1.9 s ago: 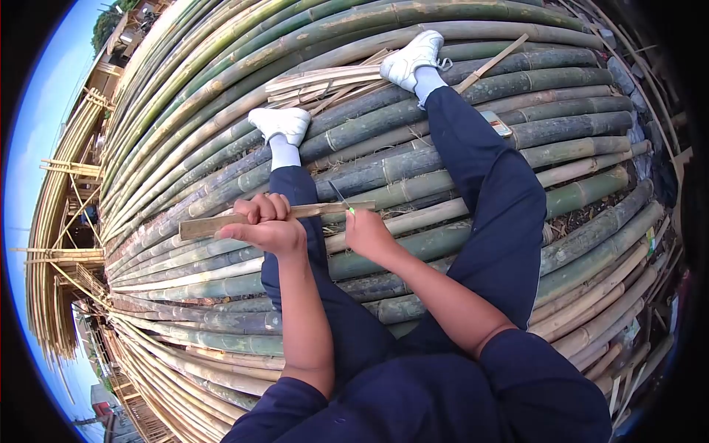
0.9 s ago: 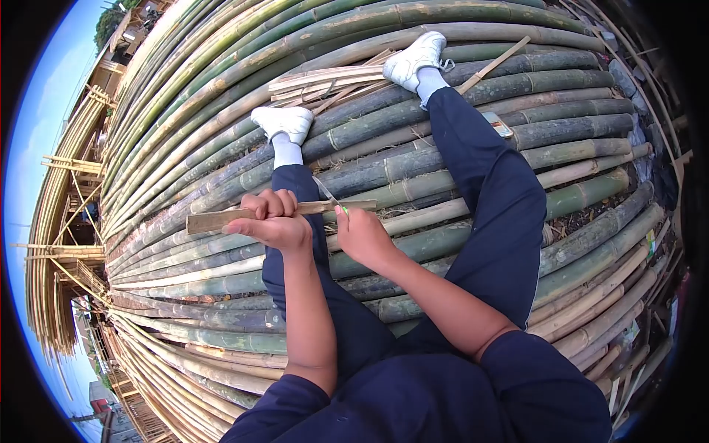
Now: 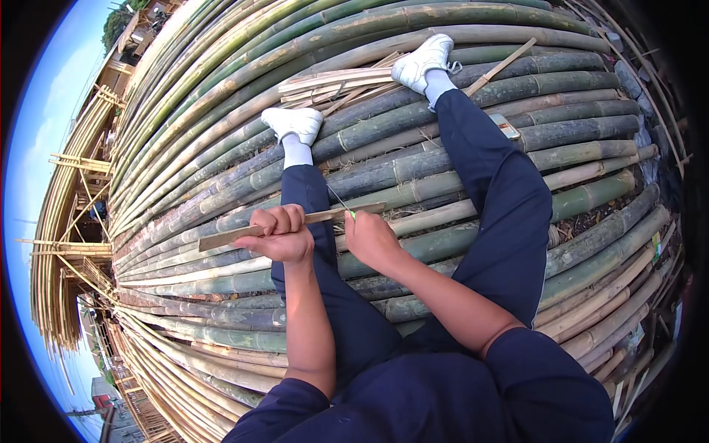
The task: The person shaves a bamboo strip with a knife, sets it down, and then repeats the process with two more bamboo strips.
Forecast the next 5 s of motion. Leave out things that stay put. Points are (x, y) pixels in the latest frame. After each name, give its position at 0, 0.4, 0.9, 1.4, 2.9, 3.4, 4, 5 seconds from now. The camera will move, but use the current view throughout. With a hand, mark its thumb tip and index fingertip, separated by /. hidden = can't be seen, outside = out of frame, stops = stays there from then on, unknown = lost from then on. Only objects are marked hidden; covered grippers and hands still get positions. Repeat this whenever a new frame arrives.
flat bamboo strip: (294, 221) (295, 215) (297, 212) (294, 221) (295, 215) (306, 202) (299, 205) (296, 214)
green-handled knife: (348, 210) (367, 208) (354, 208) (340, 215) (352, 207) (358, 201) (348, 204) (371, 211)
left hand: (230, 245)/(269, 232) (233, 237)/(271, 221) (232, 233)/(270, 217) (224, 247)/(258, 230) (227, 235)/(262, 220) (247, 216)/(286, 204) (232, 220)/(269, 208) (231, 235)/(273, 222)
right hand: (350, 216)/(359, 228) (366, 212)/(372, 225) (354, 214)/(360, 225) (341, 222)/(350, 231) (354, 212)/(362, 226) (359, 207)/(365, 221) (350, 209)/(354, 223) (368, 215)/(376, 225)

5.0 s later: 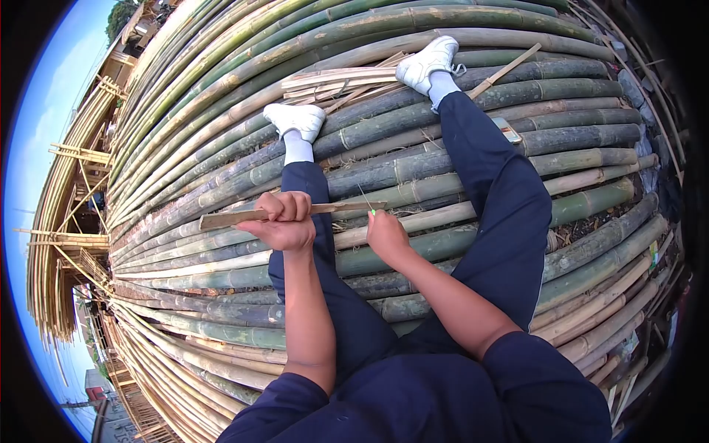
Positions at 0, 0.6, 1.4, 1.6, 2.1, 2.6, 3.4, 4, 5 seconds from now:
flat bamboo strip: (297, 210) (303, 206) (303, 203) (300, 203) (299, 206) (299, 208) (311, 196) (319, 202) (286, 206)
green-handled knife: (371, 209) (350, 201) (352, 200) (379, 204) (378, 204) (370, 204) (386, 212) (373, 223) (368, 204)
left hand: (231, 229)/(274, 218) (240, 219)/(280, 208) (231, 216)/(269, 207) (228, 218)/(266, 207) (230, 222)/(268, 211) (227, 224)/(265, 213) (253, 205)/(290, 197) (271, 198)/(297, 200) (223, 226)/(258, 213)
right hand: (368, 214)/(375, 224) (352, 208)/(359, 218) (356, 208)/(362, 219) (377, 207)/(382, 220) (377, 208)/(381, 219) (371, 208)/(376, 220) (380, 213)/(384, 225) (372, 226)/(375, 237) (367, 210)/(374, 219)

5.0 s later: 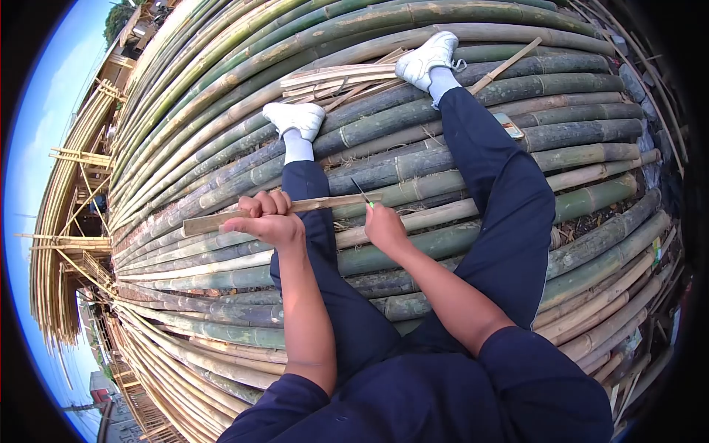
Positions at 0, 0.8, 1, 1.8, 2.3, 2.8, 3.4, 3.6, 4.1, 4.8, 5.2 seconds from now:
flat bamboo strip: (286, 207) (291, 200) stops
green-handled knife: (369, 203) (359, 200) (363, 199) (377, 204) (383, 206) (384, 208) (380, 204) (386, 205) (384, 204) stops

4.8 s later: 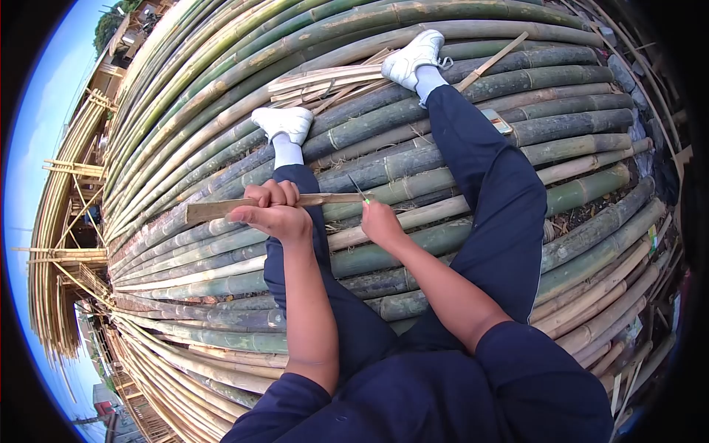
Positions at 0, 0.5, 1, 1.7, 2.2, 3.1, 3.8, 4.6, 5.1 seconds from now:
flat bamboo strip: (285, 202) (282, 201) (283, 199) (292, 194) (304, 229) (283, 223) (289, 236) (283, 248) (291, 248)
green-handled knife: (366, 200) (370, 203) (374, 204) (377, 199) (377, 204) (374, 215) (376, 207) (375, 209) (390, 217)
left hand: (227, 216)/(264, 202) (224, 216)/(262, 204) (225, 213)/(265, 201) (242, 205)/(281, 195) (268, 246)/(302, 231) (238, 245)/(277, 226) (245, 261)/(279, 239) (266, 229)/(290, 249) (284, 228)/(301, 249)
right hand: (366, 202)/(372, 212) (369, 207)/(374, 216) (374, 207)/(379, 216) (375, 204)/(382, 213) (378, 208)/(384, 217) (373, 222)/(379, 225) (377, 213)/(384, 216) (378, 218)/(382, 217) (390, 226)/(398, 227)

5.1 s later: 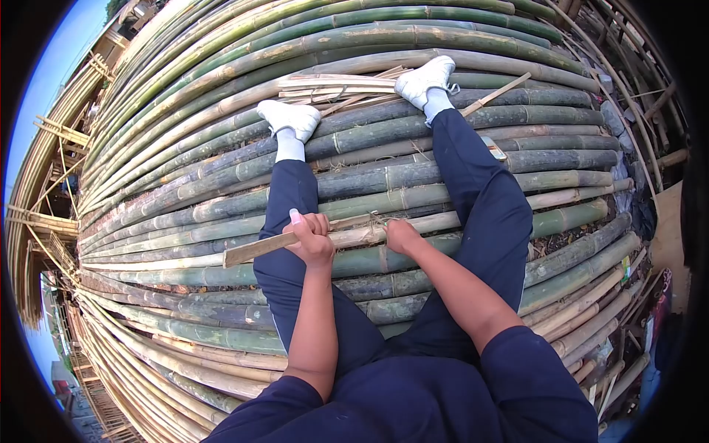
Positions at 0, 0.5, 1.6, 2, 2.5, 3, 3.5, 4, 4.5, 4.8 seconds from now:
flat bamboo strip: (304, 235) (281, 236) (279, 227) (286, 238) (274, 236) (274, 241) (315, 234) (313, 231) (311, 219) (314, 233)
green-handled knife: (385, 224) (387, 210) (364, 209) (361, 206) (375, 218) (413, 209) (379, 195) (364, 202) (387, 211) (409, 200)
left hand: (300, 213)/(312, 238) (269, 218)/(284, 241) (271, 207)/(289, 230) (278, 217)/(295, 238) (264, 217)/(282, 238) (265, 222)/(283, 244) (308, 216)/(320, 236) (303, 213)/(313, 236) (312, 196)/(317, 221) (319, 208)/(321, 233)
right hand: (385, 232)/(391, 234) (386, 220)/(394, 225) (363, 212)/(371, 215) (362, 209)/(371, 212) (376, 220)/(385, 225) (411, 210)/(415, 226) (388, 201)/(388, 210) (367, 210)/(373, 214) (385, 215)/(389, 220) (411, 204)/(412, 213)

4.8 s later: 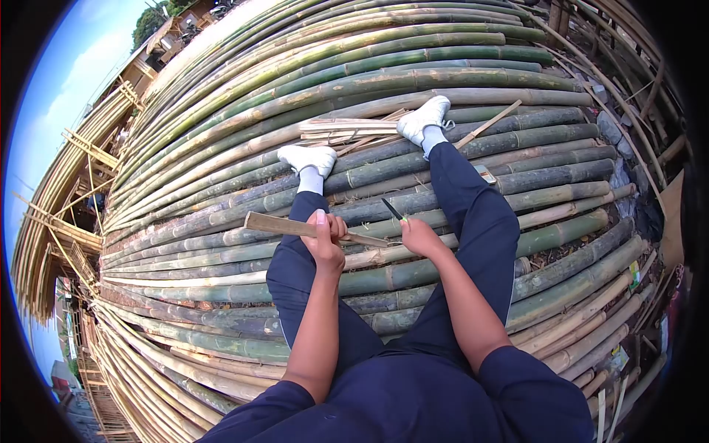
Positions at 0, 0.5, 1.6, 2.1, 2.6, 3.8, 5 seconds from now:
flat bamboo strip: (319, 231) (320, 208) (236, 257) (296, 256) (353, 251) (303, 241) (382, 195)
green-handled knife: (402, 219) (445, 204) (433, 174) (390, 226) (437, 223) (476, 189) (474, 233)
left hand: (322, 213)/(325, 232) (299, 219)/(334, 208) (215, 266)/(233, 261) (285, 267)/(299, 259) (356, 258)/(358, 254) (320, 237)/(308, 250) (438, 264)/(438, 268)
right hand: (403, 222)/(406, 230) (446, 207)/(445, 222) (426, 182)/(458, 236) (387, 233)/(406, 245) (436, 227)/(439, 242) (488, 193)/(494, 194) (492, 232)/(498, 234)

